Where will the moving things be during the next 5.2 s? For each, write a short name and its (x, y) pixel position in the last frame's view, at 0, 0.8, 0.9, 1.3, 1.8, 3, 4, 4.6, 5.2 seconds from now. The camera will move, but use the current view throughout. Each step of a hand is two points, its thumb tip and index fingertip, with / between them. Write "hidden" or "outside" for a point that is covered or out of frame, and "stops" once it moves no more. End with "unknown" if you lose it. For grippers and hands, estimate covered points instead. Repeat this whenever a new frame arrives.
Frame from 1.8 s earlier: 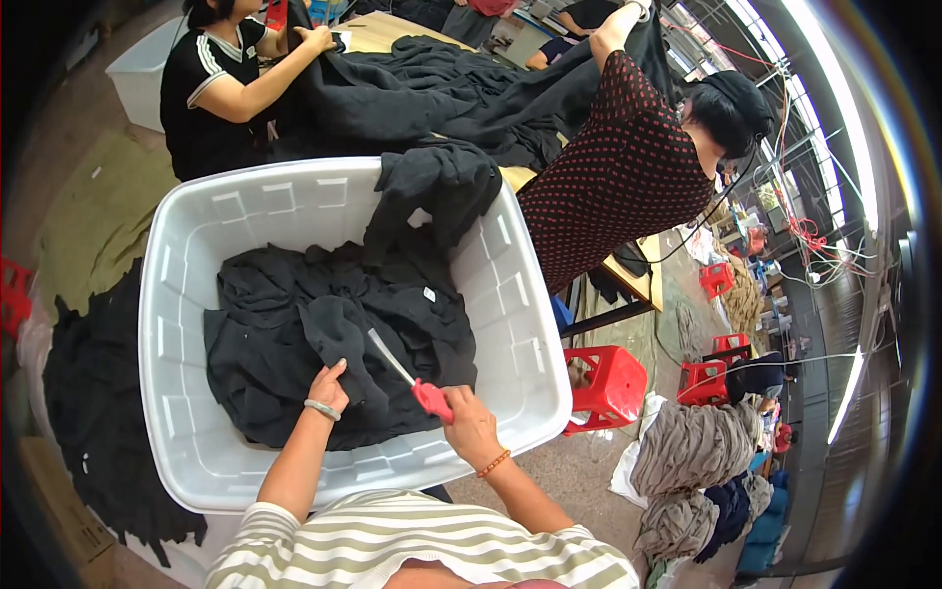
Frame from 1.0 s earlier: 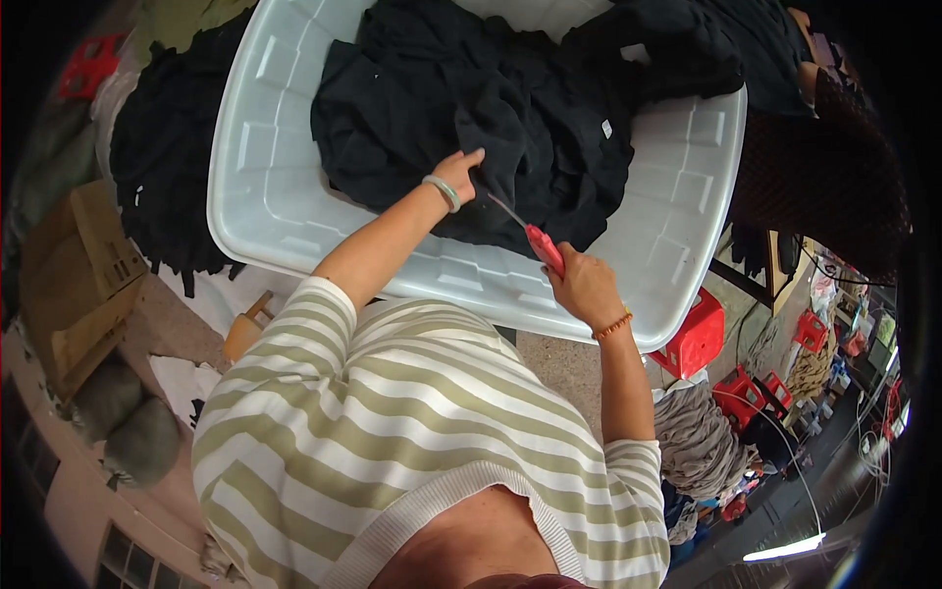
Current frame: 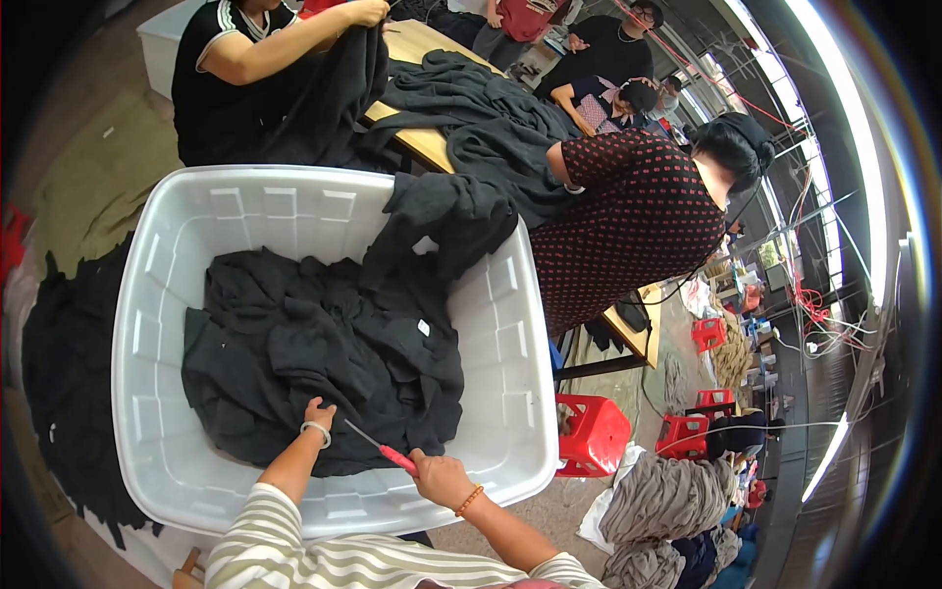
red air blow gun: (396, 458) (415, 398) (398, 399) (418, 418) (528, 456) (511, 445) (482, 450) (455, 453) (468, 447)
black knit garment: (316, 361) (336, 371) (344, 390) (345, 397) (380, 446) (432, 197) (460, 244) stops
black knit garment: hidden hidden hidden hidden hidden hidden (387, 363) (317, 414) (335, 381)
left hand: (332, 405)/(316, 396) (379, 419)/(381, 417) (412, 467)/(416, 465) (372, 444)/(371, 438) (290, 422)/(302, 411) (566, 37)/(538, 41) (349, 396)/(354, 394) (192, 453)/(190, 439) (276, 366)/(269, 359)
right hand: (413, 471)/(419, 465) (401, 416)/(422, 423) (382, 423)/(405, 428) (411, 449)/(419, 443) (493, 475)/(487, 465) (505, 457)/(496, 449) (482, 461)/(490, 460) (462, 466)/(469, 463) (472, 462)/(478, 458)

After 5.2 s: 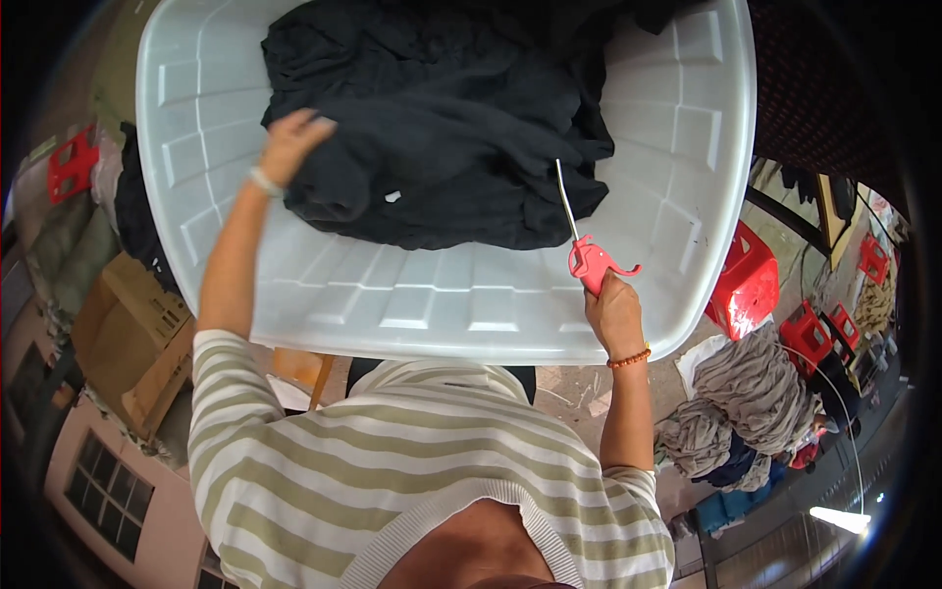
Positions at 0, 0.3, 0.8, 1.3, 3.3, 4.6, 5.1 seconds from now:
red air blow gun: (593, 265) (577, 243) (570, 228) (546, 182) (458, 133) (437, 221) (563, 91)
black knit garment: (427, 140) (383, 117) (433, 106) (391, 117) (407, 95) (367, 125) (371, 235)
left hand: (335, 135)/(333, 123) (245, 146)/(214, 136) (413, 84)/(416, 84) (313, 157)/(324, 158) (421, 79)/(418, 77) (330, 198)/(321, 195) (269, 437)/(236, 374)
right hand: (591, 289)/(601, 286) (576, 266)/(588, 265) (569, 248)/(582, 246) (546, 207)/(568, 209) (464, 145)/(481, 133) (448, 236)/(459, 223) (429, 220)/(425, 170)

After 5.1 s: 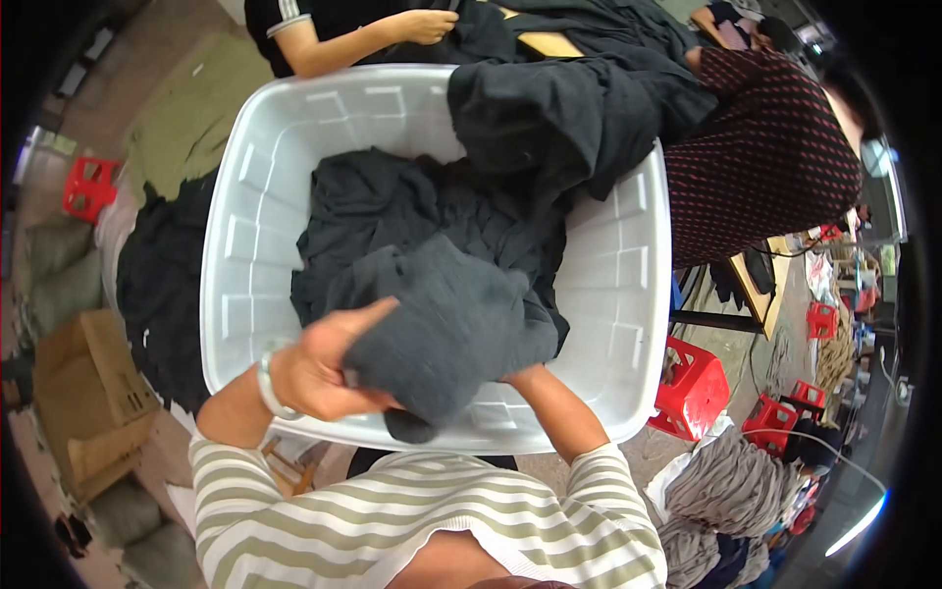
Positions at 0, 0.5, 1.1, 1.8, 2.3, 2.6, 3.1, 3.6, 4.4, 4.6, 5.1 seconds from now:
red air blow gun: (548, 244) (671, 114) (586, 347) (593, 358) (533, 359) (527, 358) (512, 362) (529, 366) (461, 339) (426, 350) (511, 294)
black knit garment: (442, 317) (582, 137) (573, 161) stops
black buttoned knit garment: hidden hidden (502, 240) (507, 258) (437, 301) (425, 296) (419, 293) (431, 302) (409, 303) (415, 302) (384, 254)
left hand: (389, 403)/(409, 329) outside (512, 271)/(499, 233) (475, 285)/(480, 257) (371, 344)/(364, 293) (380, 284)/(382, 275) (364, 305)/(346, 283) (393, 328)/(384, 306) (354, 315)/(315, 319) (373, 310)/(360, 325) (295, 247)/(317, 245)
right hand: (466, 323)/(462, 292) (670, 128)/(683, 106) (587, 356)/(593, 334) (596, 368)/(600, 349) (542, 373)/(547, 362) (533, 371)/(543, 366) (521, 375)/(527, 365) (541, 376)/(542, 369) (459, 360)/(481, 353) (421, 379)/(437, 367) (506, 312)/(520, 314)

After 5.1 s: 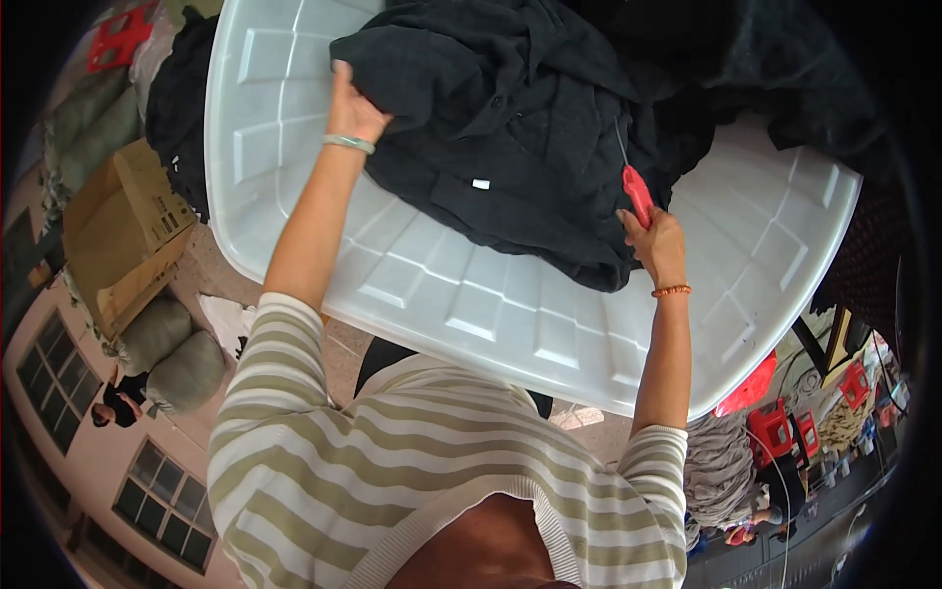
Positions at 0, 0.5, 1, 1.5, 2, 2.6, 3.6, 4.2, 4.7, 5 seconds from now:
red air blow gun: (637, 194) (556, 121) (534, 194) (573, 392) (759, 360) (666, 389) (651, 345) (696, 200) (621, 259) (623, 271)
black buttoned knit garment: (478, 81) (487, 47) (478, 169) (514, 398) (615, 346) (504, 307) (477, 239) (527, 152) (516, 137) (512, 135)
left hand: (341, 61)/(378, 57) (453, 76)/(429, 93) (381, 220)/(429, 157) unknown
right hand: (623, 214)/(638, 223) (542, 144)/(555, 158) (507, 209)/(524, 213) (509, 387)/(547, 324) (672, 360)/(699, 339) (597, 398)/(648, 398) (616, 358)/(643, 355) (694, 241)/(702, 240) (611, 277)/(630, 283) (624, 290)/(645, 289)

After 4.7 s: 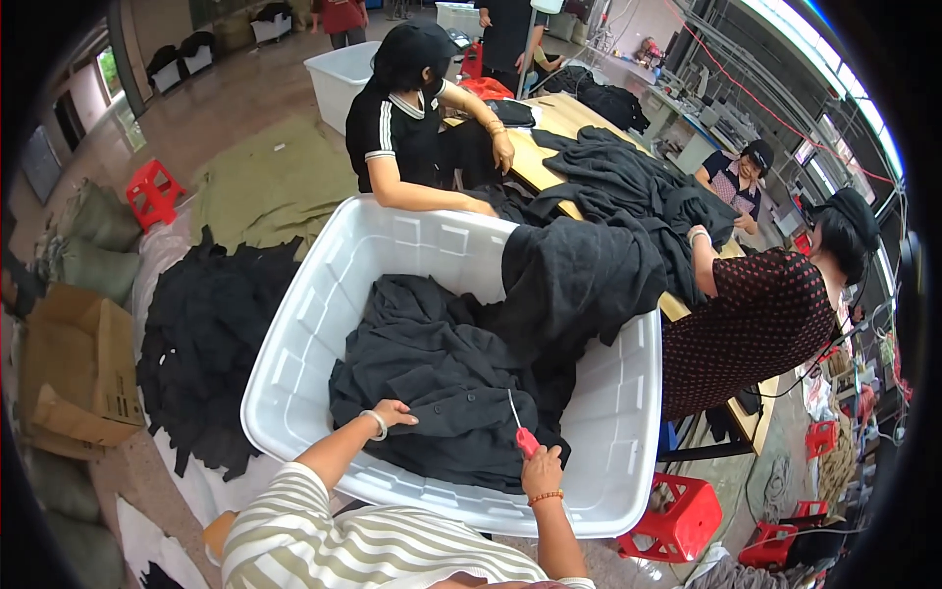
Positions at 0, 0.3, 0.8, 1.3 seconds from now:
red air blow gun: (527, 443) (529, 441) (465, 474) (505, 446)
left hand: (415, 422)/(409, 414) (414, 425)/(407, 420) (413, 430)/(413, 426) (387, 429)/(386, 424)
right hand: (524, 456)/(538, 456) (534, 453)/(546, 446) (476, 487)/(482, 479) (517, 460)/(519, 459)

